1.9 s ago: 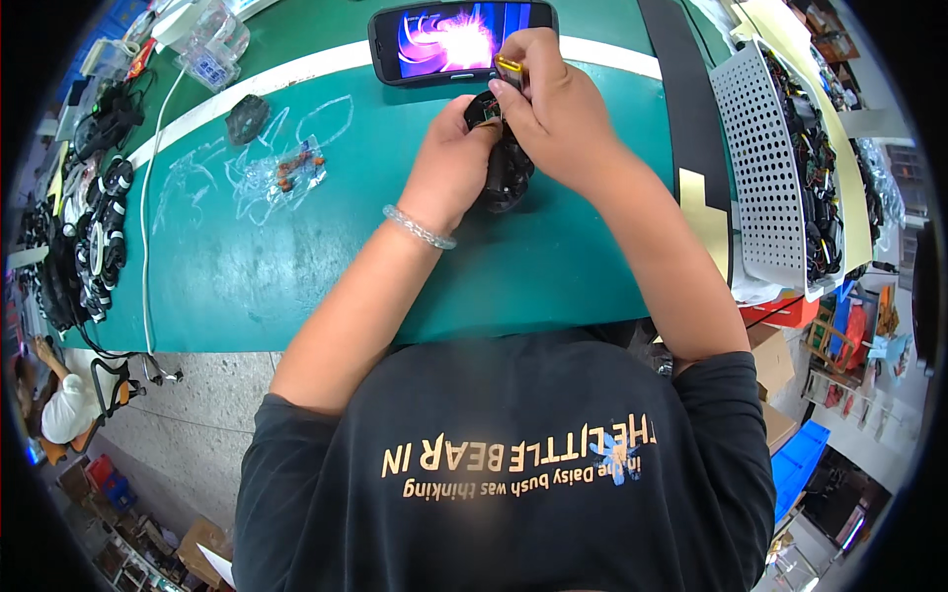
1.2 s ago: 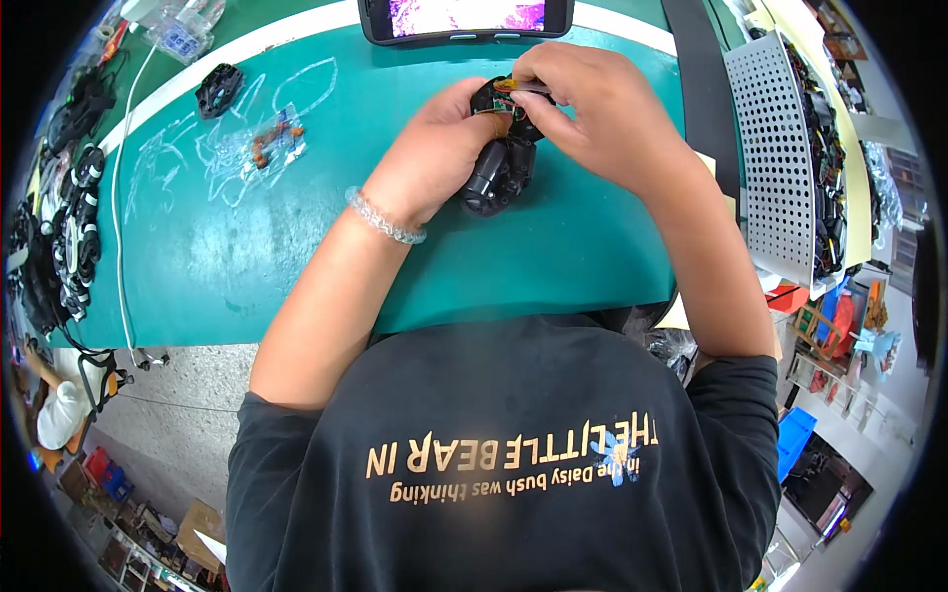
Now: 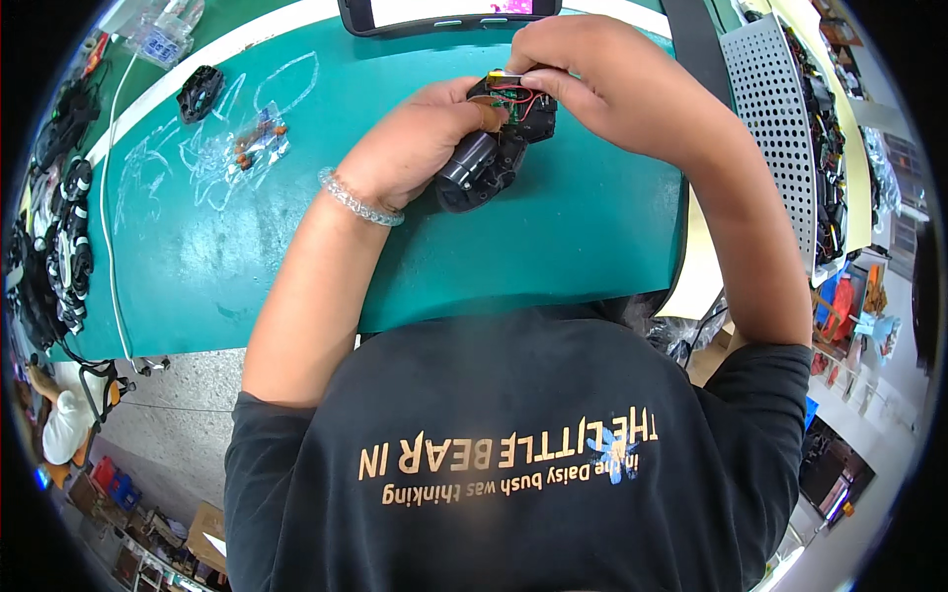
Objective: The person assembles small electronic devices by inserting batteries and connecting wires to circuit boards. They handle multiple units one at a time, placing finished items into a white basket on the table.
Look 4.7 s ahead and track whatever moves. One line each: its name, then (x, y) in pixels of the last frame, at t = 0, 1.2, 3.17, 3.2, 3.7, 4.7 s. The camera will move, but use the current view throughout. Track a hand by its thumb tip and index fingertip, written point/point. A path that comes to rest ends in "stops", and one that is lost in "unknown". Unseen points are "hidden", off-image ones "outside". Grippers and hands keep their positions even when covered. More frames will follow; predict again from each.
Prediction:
black electronic device with wired battery: (501, 133) (522, 123) (554, 160) (554, 160) (554, 159) (561, 184)
left hand: (504, 114)/(522, 106) (513, 123)/(517, 105) (532, 167)/(531, 129) (532, 167)/(531, 130) (541, 154)/(544, 127) (541, 180)/(560, 112)
right hand: (534, 81)/(535, 72) (513, 108)/(528, 83) (529, 172)/(538, 98) (524, 174)/(536, 96) (551, 157)/(585, 71) (587, 124)/(586, 74)

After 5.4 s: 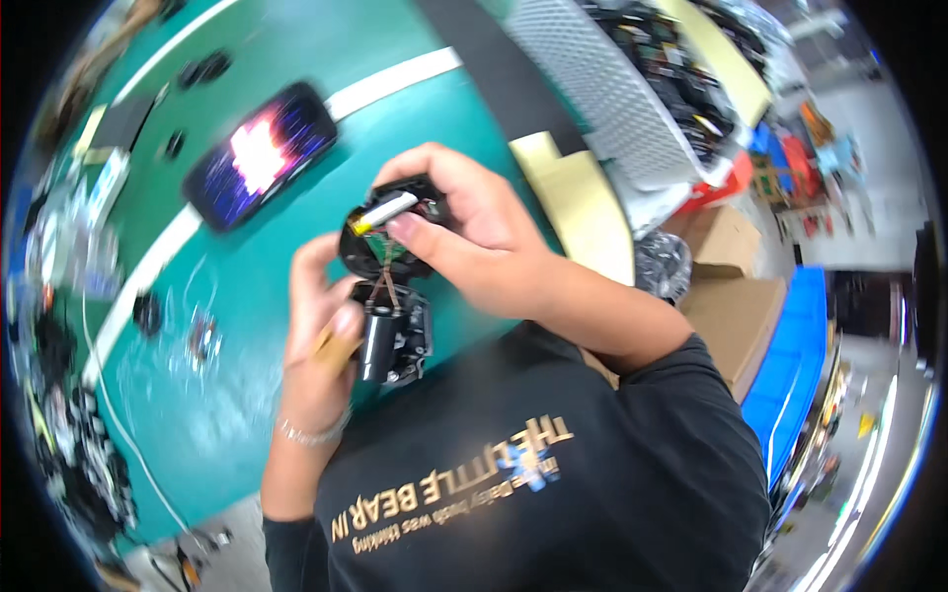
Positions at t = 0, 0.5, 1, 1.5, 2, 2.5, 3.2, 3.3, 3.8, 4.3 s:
black electronic device with wired battery: (391, 263) (767, 65) (764, 57) (701, 35) hidden hidden hidden hidden hidden hidden
black electronic device with wired battery: (204, 70) (204, 70) (204, 70) (204, 70) (204, 70) (193, 72) (173, 159) (246, 227) (350, 262) (330, 246)
left hand: (353, 293)/(356, 235) (378, 257)/(393, 249) (360, 252)/(378, 242) (361, 247)/(379, 241) (369, 250)/(386, 244) (383, 231)/(405, 225) (322, 215)/(367, 210) (298, 215)/(354, 207) (318, 294)/(335, 242) (294, 284)/(286, 237)
right hand: (390, 228)/(372, 193) (764, 59)/(772, 58) (773, 58)/(775, 54) (706, 23)/(699, 29) (695, 37)/(693, 14) (218, 78)/(214, 34) (236, 159)/(133, 108) (305, 220)/(178, 167) (390, 235)/(308, 201) (375, 259)/(332, 194)

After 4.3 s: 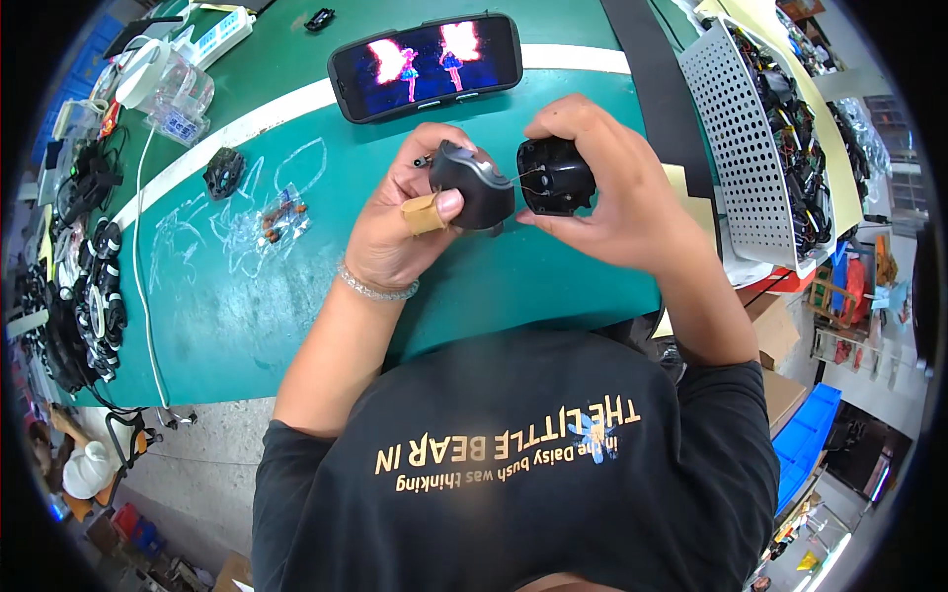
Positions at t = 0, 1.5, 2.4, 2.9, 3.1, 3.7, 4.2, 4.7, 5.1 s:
black electronic device with wired battery: (515, 181) (505, 201) (522, 168) (510, 170) (517, 171) (538, 257) (530, 223) (511, 192) (504, 196)
left hand: (459, 199)/(458, 150) (455, 205)/(493, 186) (540, 229)/(520, 157) (530, 226)/(516, 182) (529, 226)/(519, 204) (532, 265)/(544, 238) (528, 205)/(547, 202) (491, 188)/(499, 153) (498, 195)/(489, 161)
right hand: (532, 212)/(537, 133) (515, 188)/(516, 167) (549, 152)/(562, 141) (545, 148)/(539, 124) (549, 146)/(542, 125) (578, 218)/(547, 211) (531, 143)/(520, 95) (548, 233)/(543, 208) (536, 225)/(541, 210)

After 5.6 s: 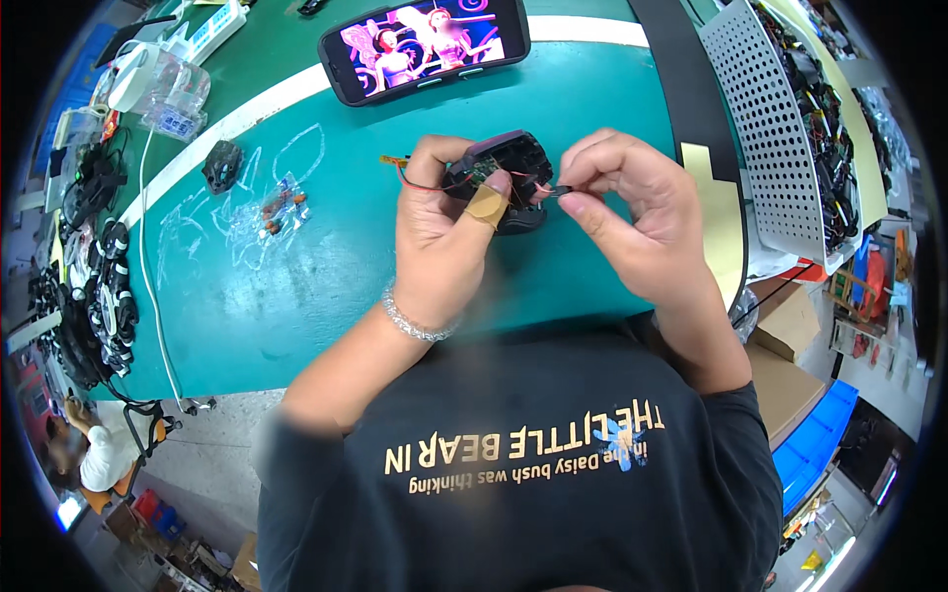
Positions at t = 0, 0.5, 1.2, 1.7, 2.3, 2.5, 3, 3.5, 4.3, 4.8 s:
black electronic device with wired battery: (504, 178) (504, 182) (503, 182) (505, 178) (514, 188) (519, 205) (480, 167) (481, 174) (523, 197) (513, 186)
left hand: (508, 176)/(484, 160) (510, 187)/(487, 159) (511, 183)/(512, 148) (516, 183)/(515, 147) (524, 199)/(527, 164) (530, 208)/(534, 174) (490, 172)/(478, 140) (497, 186)/(481, 138) (538, 208)/(523, 173) (527, 194)/(516, 157)
right hand: (565, 197)/(572, 184) (543, 171)/(552, 157) (541, 161)/(548, 159) (543, 169)/(540, 157) (547, 175)/(553, 174) (565, 184)/(573, 189) (498, 158)/(525, 140) (497, 152)/(525, 139) (567, 157)/(554, 184) (540, 159)/(548, 166)

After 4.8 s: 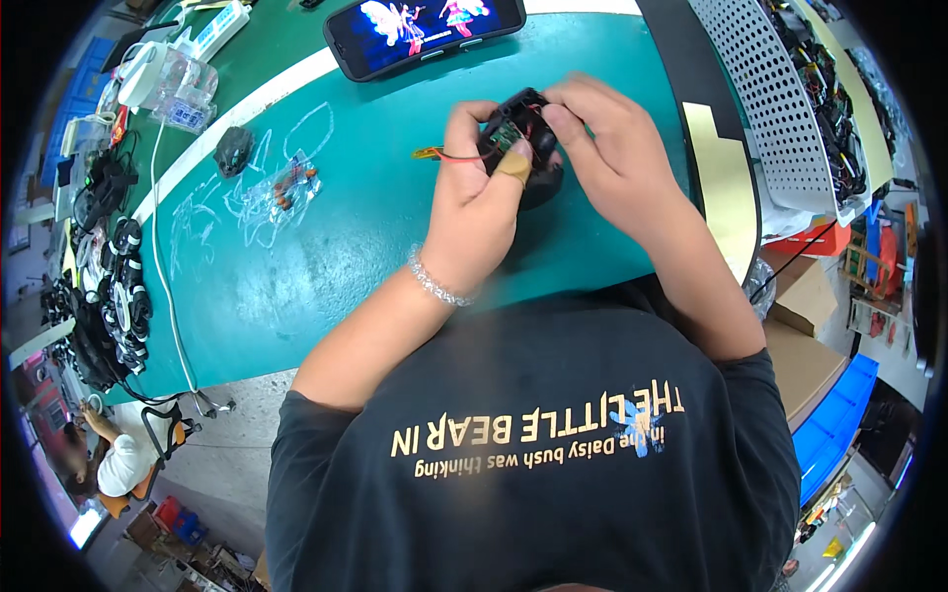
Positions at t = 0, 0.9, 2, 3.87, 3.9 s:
black electronic device with wired battery: (520, 139) (498, 130) (534, 203) (523, 155) (521, 155)
left hand: (533, 145)/(521, 112) (512, 136)/(487, 100) (549, 208)/(523, 168) (528, 146)/(524, 125) (525, 145)/(522, 124)
right hand: (544, 111)/(552, 121) (516, 104)/(535, 90) (561, 203)/(550, 170) (582, 97)/(582, 87) (583, 96)/(588, 86)

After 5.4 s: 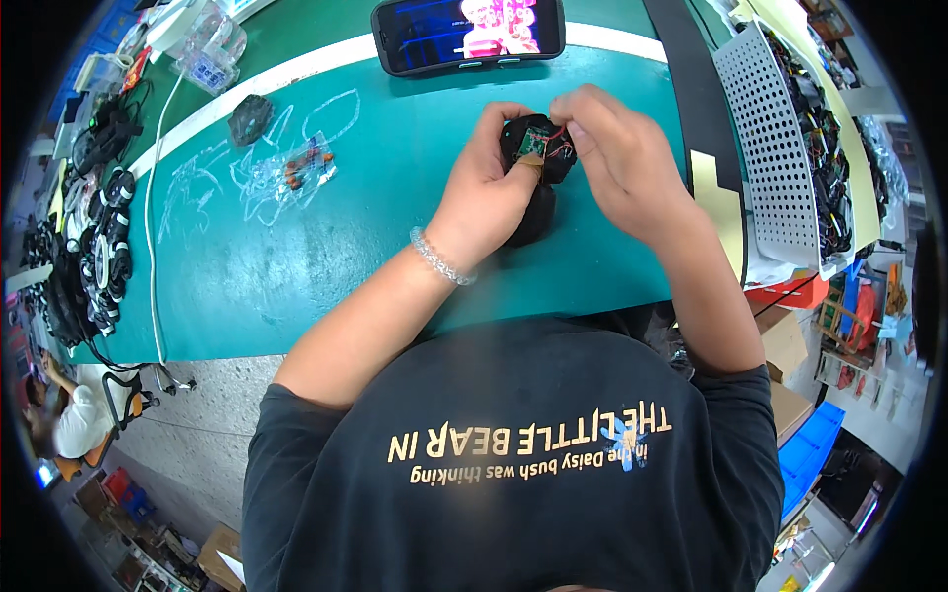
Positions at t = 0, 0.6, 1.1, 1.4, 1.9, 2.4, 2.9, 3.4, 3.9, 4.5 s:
black electronic device with wired battery: (535, 163) (521, 144) (516, 145) (516, 142) (521, 145) (520, 145) (517, 139) (510, 143) (512, 142) (517, 140)
left hand: (538, 151)/(534, 116) (534, 150)/(522, 109) (525, 144)/(513, 109) (523, 142)/(511, 109) (525, 139)/(512, 101) (520, 138)/(513, 105) (518, 130)/(505, 102) (526, 133)/(519, 104) (522, 135)/(515, 105) (523, 129)/(510, 96)
right hand: (571, 129)/(567, 121) (528, 91)/(548, 84) (513, 101)/(532, 95) (523, 95)/(525, 83) (537, 113)/(499, 87) (538, 109)/(498, 85) (533, 107)/(524, 90) (494, 102)/(511, 94) (498, 87)/(512, 58) (532, 102)/(541, 90)

